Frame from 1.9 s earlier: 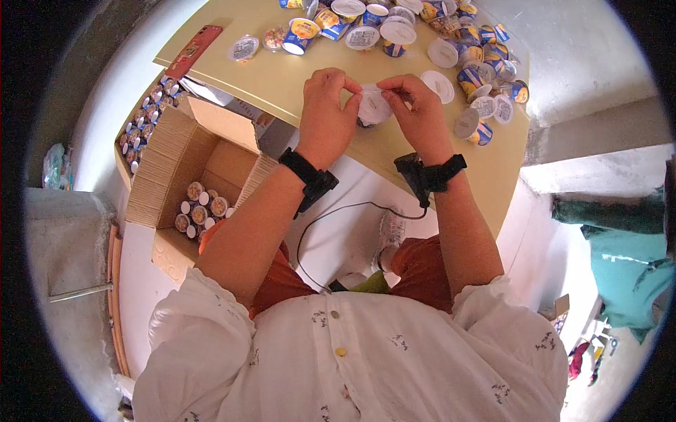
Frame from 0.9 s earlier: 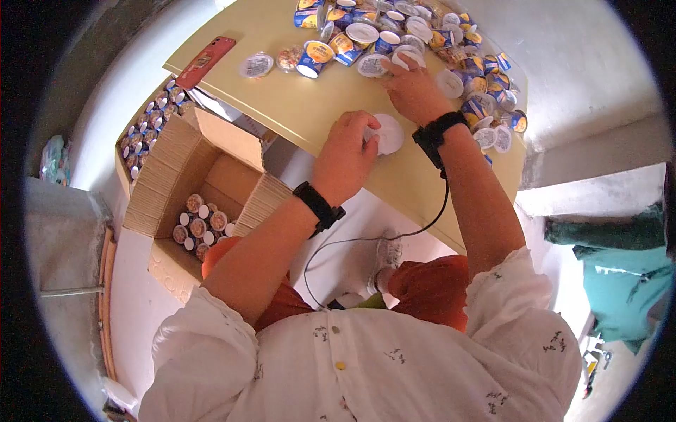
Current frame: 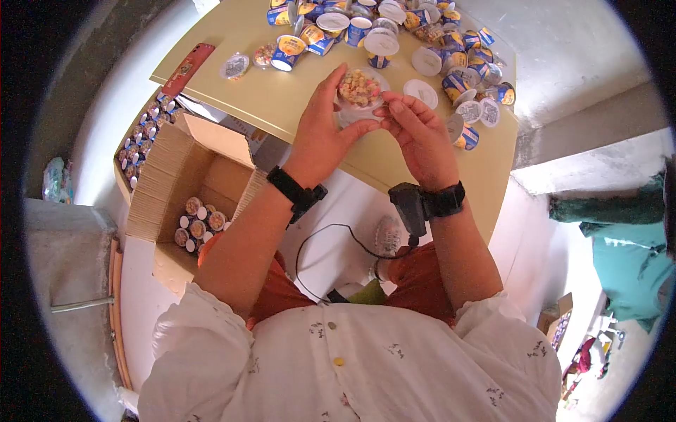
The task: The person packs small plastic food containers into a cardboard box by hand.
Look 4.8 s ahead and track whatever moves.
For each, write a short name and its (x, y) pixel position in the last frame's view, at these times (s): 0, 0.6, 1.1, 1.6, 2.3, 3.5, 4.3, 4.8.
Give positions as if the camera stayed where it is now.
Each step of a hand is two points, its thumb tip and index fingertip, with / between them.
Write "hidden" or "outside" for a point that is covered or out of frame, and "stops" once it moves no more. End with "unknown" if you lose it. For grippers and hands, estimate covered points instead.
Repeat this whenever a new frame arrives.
blue and yellow cup with white seal: (357, 117) (356, 123) (355, 124) (357, 122) (357, 124) (358, 109) (357, 101) (358, 100)
clear dome lid of cereal: (359, 90) (360, 108) (357, 110) (358, 110) (357, 113) (366, 112) (367, 114) (365, 118)
left hand: (368, 122)/(343, 65) (369, 132)/(348, 91) (368, 132)/(347, 94) (367, 129)/(346, 94) (367, 132)/(343, 97) (370, 125)/(355, 93) stops
right hand: (400, 103)/(383, 95) (381, 110)/(377, 101) (378, 114)/(372, 101) (378, 116)/(372, 99) (379, 119)/(372, 99) (376, 116)/(371, 99) (382, 114)/(377, 94) (405, 102)/(383, 89)

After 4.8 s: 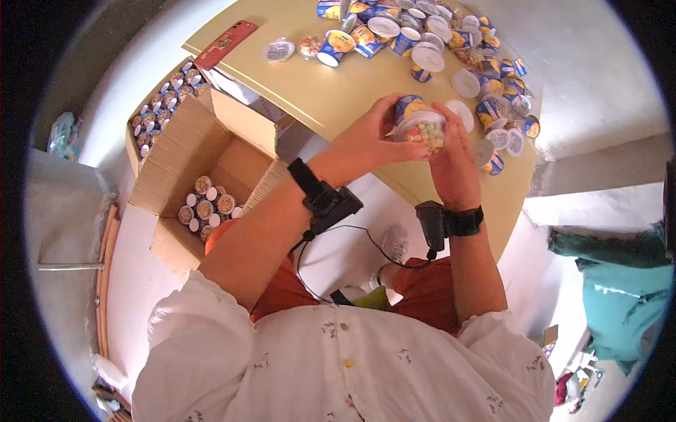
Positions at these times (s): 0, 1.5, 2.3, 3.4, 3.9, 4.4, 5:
blue and yellow cup with white seal: (412, 112) (403, 114) (309, 114) (222, 178) (220, 182) (215, 178) (228, 169)
clear dome lid of cereal: (424, 133) (421, 127) (351, 113) (233, 165) (227, 171) (217, 169) hidden
left hand: (424, 148)/(410, 100) (424, 148)/(404, 100) (344, 97)/(336, 94) (204, 180)/(218, 177) (207, 186)/(218, 185) (207, 181)/(217, 181) (229, 172)/(229, 168)
right hand: (456, 123)/(435, 106) (449, 123)/(425, 105) (366, 89)/(355, 82) (231, 152)/(231, 161) (227, 160)/(228, 170) (230, 165)/(237, 169) (234, 161)/(240, 164)

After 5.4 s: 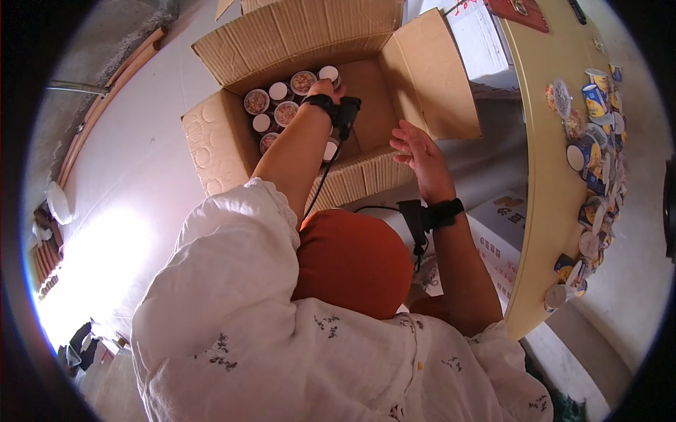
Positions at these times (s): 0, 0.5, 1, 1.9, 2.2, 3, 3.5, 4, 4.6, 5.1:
blue and yellow cup with white seal: (582, 154) (582, 154) (582, 154) (582, 154) (582, 154) (582, 154) (588, 150) (574, 223) (552, 286) (553, 291)
clear dome lid of colorful cereal: (575, 126) (575, 126) (575, 126) (575, 126) (575, 126) (575, 126) hidden hidden hidden (559, 257)
clear dome lid with printed white seal: (560, 99) (560, 99) (560, 99) (560, 99) (560, 99) (560, 99) (568, 106) (571, 187) (562, 260) (571, 260)
left hand: (344, 96)/(330, 89) (351, 75)/(344, 77) (424, 78)/(434, 79) (602, 330)/(600, 321) (610, 328)/(607, 324) (575, 140)/(565, 121) (590, 174)/(591, 116) (573, 247)/(581, 197) (541, 302)/(569, 271) (539, 298)/(564, 288)
right hand: (412, 127)/(400, 125) (424, 128)/(411, 122) (507, 176)/(491, 149) (573, 328)/(577, 310) (572, 341)/(577, 325) (567, 333)/(570, 321) (565, 315)/(570, 306) (559, 311)/(568, 303) (550, 305)/(566, 303) (548, 305)/(556, 300)

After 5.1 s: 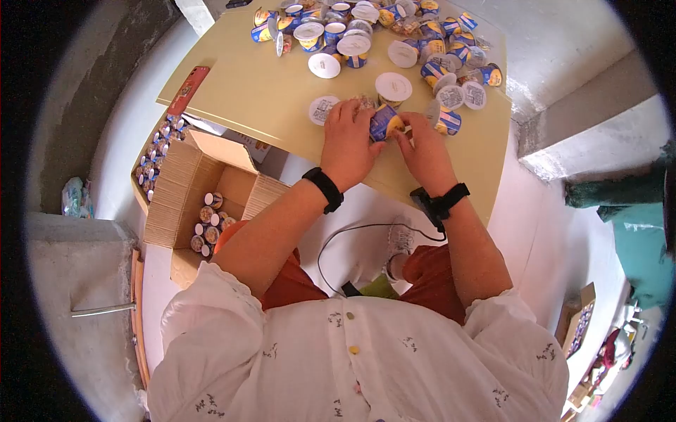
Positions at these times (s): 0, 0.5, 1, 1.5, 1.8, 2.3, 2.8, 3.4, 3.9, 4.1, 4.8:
blue and yellow cup with white seal: (384, 122) (359, 133) (354, 137) stops
clear dome lid of colorful cereal: (367, 104) (361, 108) (361, 108) (361, 108) (361, 108) (357, 111) (357, 109) (359, 109) (356, 88) (350, 86) (337, 98)
left hand: (380, 144)/(373, 109) (364, 148)/(345, 112) (368, 150)/(339, 112) (350, 130)/(326, 111) (352, 127)/(327, 105) (335, 115)/(341, 101) (340, 109)/(350, 92) (351, 116)/(362, 91) (354, 102)/(354, 65) (348, 101)/(341, 64) (328, 107)/(324, 88)
right hand: (398, 134)/(401, 121) (375, 150)/(375, 143) (374, 58)/(376, 53) (374, 64)/(384, 61) (383, 62)/(390, 63) (384, 102)/(378, 93) (379, 135)/(371, 124) (370, 144)/(360, 136) (366, 153)/(358, 140) (369, 152)/(361, 139) (364, 143)/(370, 103)

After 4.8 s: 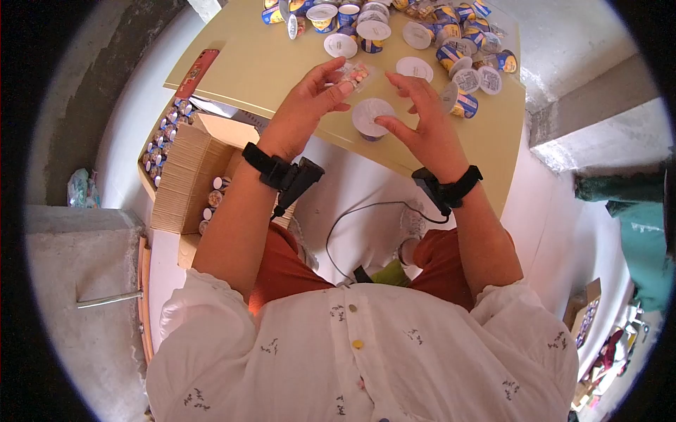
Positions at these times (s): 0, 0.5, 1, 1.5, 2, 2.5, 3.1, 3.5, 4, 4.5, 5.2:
blue and yellow cup with white seal: (373, 119) (373, 119) (381, 122) (384, 124) (383, 123) (382, 123) (371, 120) (376, 105) (382, 103) (381, 97) (376, 94)
clear dome lid of colorful cereal: (353, 77) (368, 89) (369, 110) (376, 114) (378, 114) (376, 115) (373, 114) (383, 102) (390, 104) (396, 116) (383, 118)
left hand: (347, 83)/(342, 65) (364, 94)/(365, 77) (375, 119)/(361, 91) (383, 127)/(371, 96) (382, 132)/(370, 98) (384, 131)/(373, 98) (383, 132)/(361, 104) (390, 123)/(374, 80) (378, 130)/(377, 80) (374, 123)/(375, 78) (375, 119)/(379, 89)
right hand: (384, 120)/(390, 79) (378, 122)/(391, 75) (401, 113)/(395, 101) (399, 116)/(390, 101) (397, 117)/(386, 99) (399, 117)/(386, 101) (395, 112)/(382, 100) (408, 95)/(392, 86) (419, 93)/(398, 81) (421, 94)/(391, 86) (407, 98)/(390, 86)

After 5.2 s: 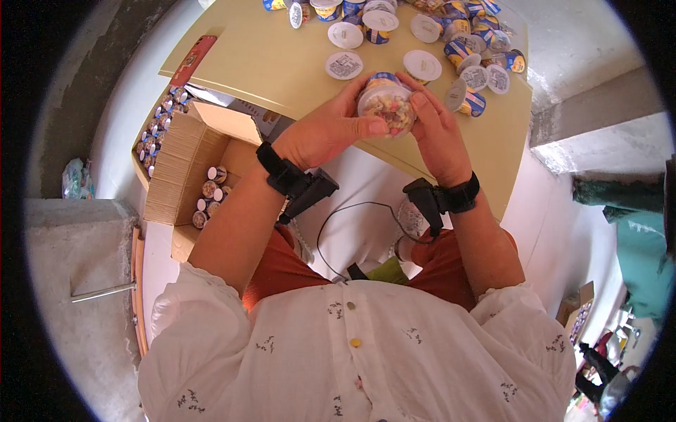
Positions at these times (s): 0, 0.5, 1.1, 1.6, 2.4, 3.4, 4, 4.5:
blue and yellow cup with white seal: (383, 88) (390, 92) (390, 94) (373, 88) (168, 170) (223, 187) (231, 180) (232, 181)
clear dome lid of colorful cereal: (388, 112) (395, 119) (397, 121) (397, 102) (167, 165) (221, 184) (229, 179) (230, 179)
left hand: (383, 115)/(386, 82) (394, 143)/(388, 84) (396, 142)/(382, 82) (391, 133)/(366, 86) (155, 169)/(179, 152) (229, 183)/(229, 180) (224, 177)/(230, 177) (224, 178)/(234, 178)
right hand: (416, 93)/(397, 79) (416, 94)/(398, 82) (411, 95)/(400, 80) (411, 101)/(398, 82) (179, 145)/(193, 129) (215, 159)/(219, 156) (221, 152)/(229, 151) (222, 152)/(230, 150)

